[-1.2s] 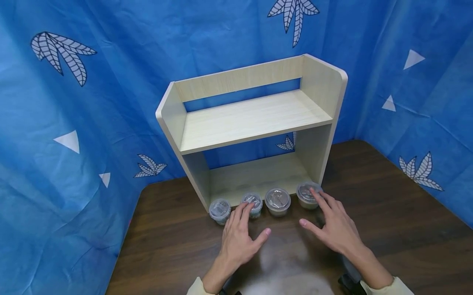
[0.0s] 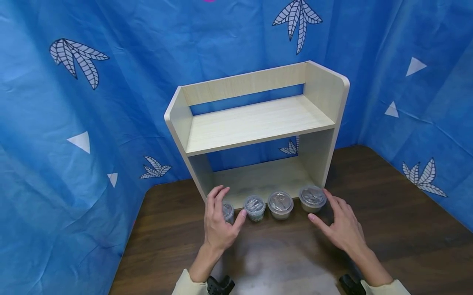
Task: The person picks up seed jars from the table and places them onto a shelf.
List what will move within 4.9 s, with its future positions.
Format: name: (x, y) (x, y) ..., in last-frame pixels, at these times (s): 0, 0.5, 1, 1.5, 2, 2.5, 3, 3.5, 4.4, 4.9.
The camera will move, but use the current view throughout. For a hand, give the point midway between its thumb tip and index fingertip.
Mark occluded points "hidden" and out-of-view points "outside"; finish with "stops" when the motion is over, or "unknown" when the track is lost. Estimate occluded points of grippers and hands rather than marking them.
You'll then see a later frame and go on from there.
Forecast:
left hand: (236, 201) (225, 193) (216, 185) (205, 178) (195, 172) (186, 167) (178, 159) (175, 156) (170, 145) (168, 137)

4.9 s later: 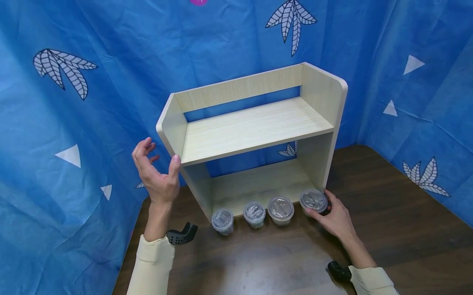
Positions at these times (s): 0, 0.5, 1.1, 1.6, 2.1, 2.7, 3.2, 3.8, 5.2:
left hand: (160, 147) (158, 140) (161, 134) (165, 128) (164, 125) stops

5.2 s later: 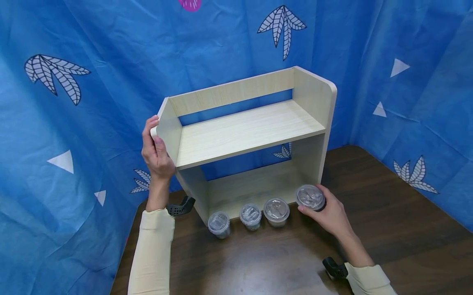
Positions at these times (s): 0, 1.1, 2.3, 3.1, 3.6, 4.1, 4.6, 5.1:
clear lidded plastic jar of yellow seeds: (310, 198) (314, 193) (314, 185) (311, 178) (311, 174) (311, 169) (310, 162) (311, 155)
right hand: (311, 196) (315, 190) (315, 181) (311, 172) (311, 169) (310, 162) (308, 156) (311, 148)

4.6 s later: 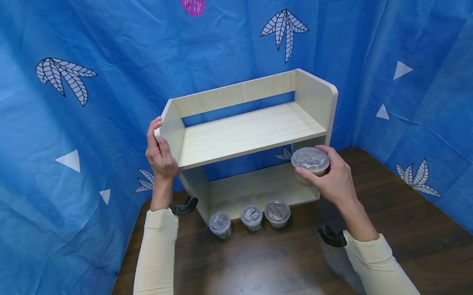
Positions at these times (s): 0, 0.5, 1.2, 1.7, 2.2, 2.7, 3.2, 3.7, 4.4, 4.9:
clear lidded plastic jar of yellow seeds: (310, 164) (312, 157) (314, 146) (309, 140) (305, 131) (300, 124) (298, 122) (296, 121) (291, 120) (288, 119)
right hand: (309, 157) (312, 150) (314, 139) (308, 132) (304, 123) (299, 115) unknown

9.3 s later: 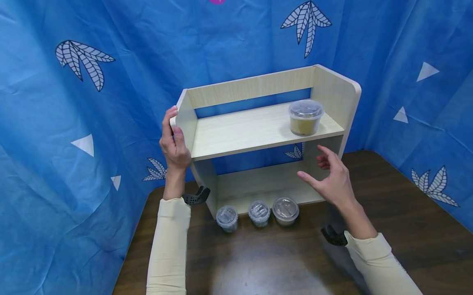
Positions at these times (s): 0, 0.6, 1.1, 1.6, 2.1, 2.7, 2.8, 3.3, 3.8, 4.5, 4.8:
right hand: (311, 160) (310, 166) (309, 169) (309, 172) (308, 174) (307, 177) (307, 178) (306, 181) (304, 186) (301, 192) (301, 194)

